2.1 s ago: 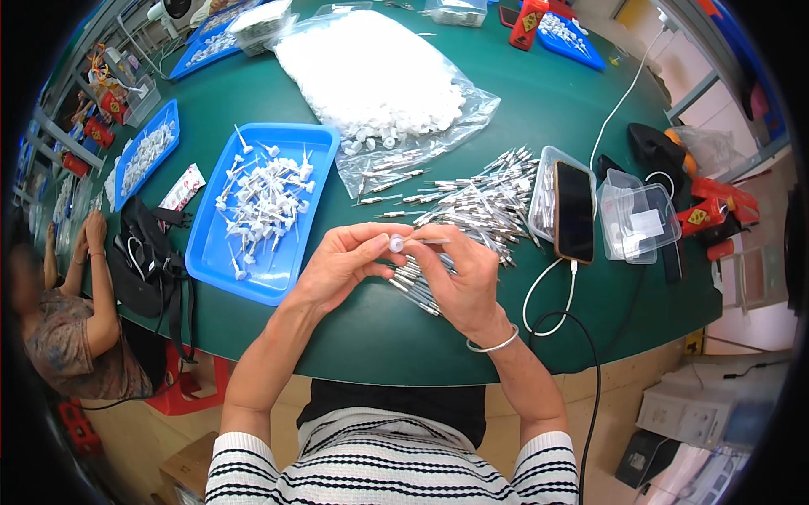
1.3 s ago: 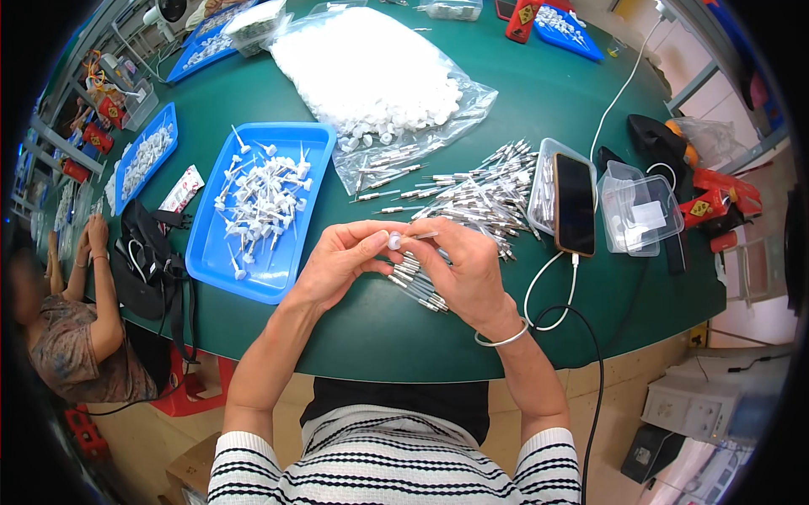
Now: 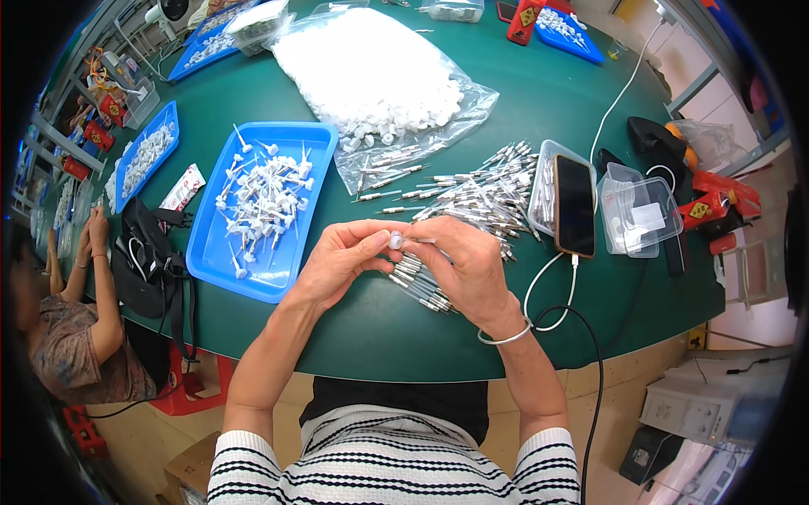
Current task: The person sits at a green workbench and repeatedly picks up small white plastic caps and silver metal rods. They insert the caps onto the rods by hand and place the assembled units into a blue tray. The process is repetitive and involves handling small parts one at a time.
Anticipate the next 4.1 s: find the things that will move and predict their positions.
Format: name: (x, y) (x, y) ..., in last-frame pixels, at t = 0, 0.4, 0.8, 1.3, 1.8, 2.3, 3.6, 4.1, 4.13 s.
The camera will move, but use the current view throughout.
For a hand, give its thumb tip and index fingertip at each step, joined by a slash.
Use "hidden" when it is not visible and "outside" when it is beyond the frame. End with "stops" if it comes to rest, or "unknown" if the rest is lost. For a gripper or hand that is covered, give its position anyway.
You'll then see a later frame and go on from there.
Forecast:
left hand: (386, 234)/(403, 228) (385, 233)/(404, 227) (385, 232)/(402, 226) (385, 233)/(402, 228) (385, 231)/(397, 219) (385, 232)/(392, 215) (392, 253)/(397, 237) (395, 252)/(399, 228) (396, 253)/(400, 230)
right hand: (411, 245)/(411, 231) (410, 248)/(412, 235) (411, 246)/(413, 230) (409, 249)/(410, 236) (412, 239)/(411, 228) (409, 239)/(406, 227) (409, 247)/(410, 246) (412, 250)/(403, 251) (412, 251)/(403, 253)

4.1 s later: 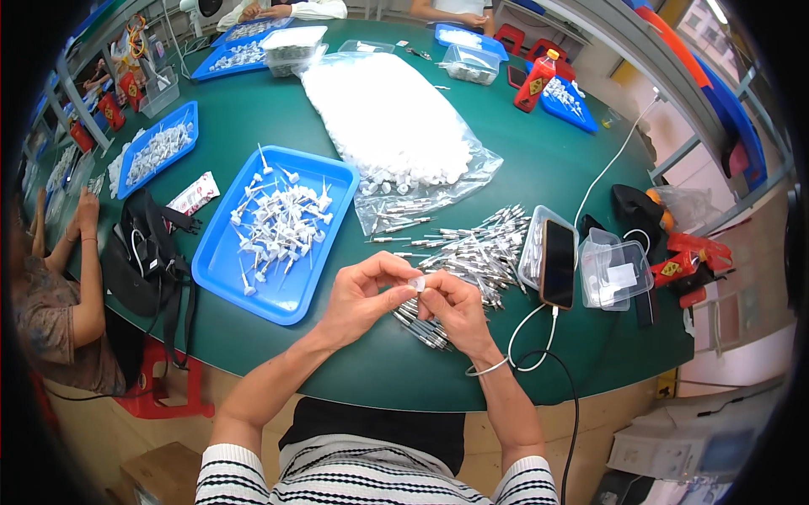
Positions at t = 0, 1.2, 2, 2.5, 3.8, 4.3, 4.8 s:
left hand: (411, 291)/(416, 271) (406, 278)/(413, 267) (401, 273)/(405, 271) (401, 273)/(398, 270) (408, 283)/(401, 277) (402, 270)/(402, 286) (289, 230)/(279, 226)
right hand: (423, 291)/(413, 292) (419, 284)/(422, 274) (416, 288)/(418, 277) (417, 288)/(423, 279) (418, 292)/(428, 287) (409, 301)/(417, 288) (406, 240)/(405, 235)

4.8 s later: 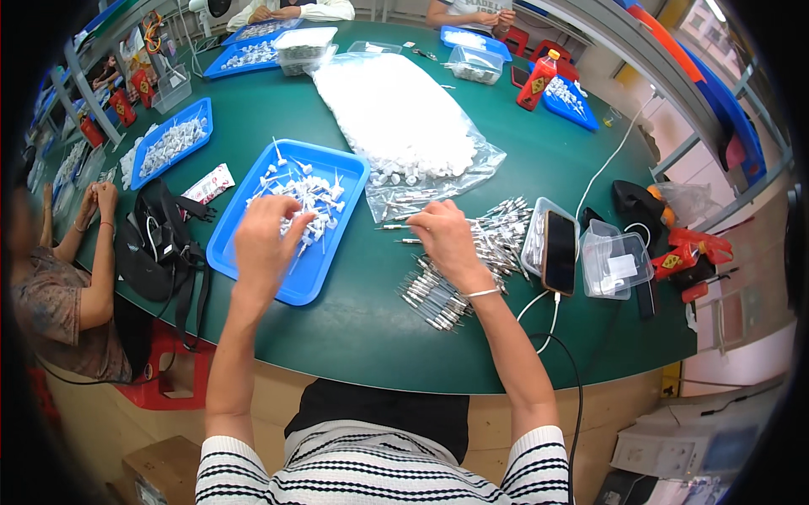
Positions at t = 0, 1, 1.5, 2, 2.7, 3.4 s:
white plastic cap: hidden (425, 232) (423, 257) (420, 248) hidden hidden
silver metal rod: hidden (491, 228) (451, 248) (460, 245) (444, 257) (456, 251)
left hand: (306, 215)/(297, 211) (426, 233)/(424, 225) (427, 264)/(428, 249) (420, 255)/(427, 244) (420, 265)/(421, 269) (422, 261)/(424, 254)
right hand: (416, 229)/(414, 224) (490, 235)/(485, 221) (453, 250)/(445, 245) (460, 250)/(454, 242) (440, 261)/(434, 255) (453, 254)/(447, 245)

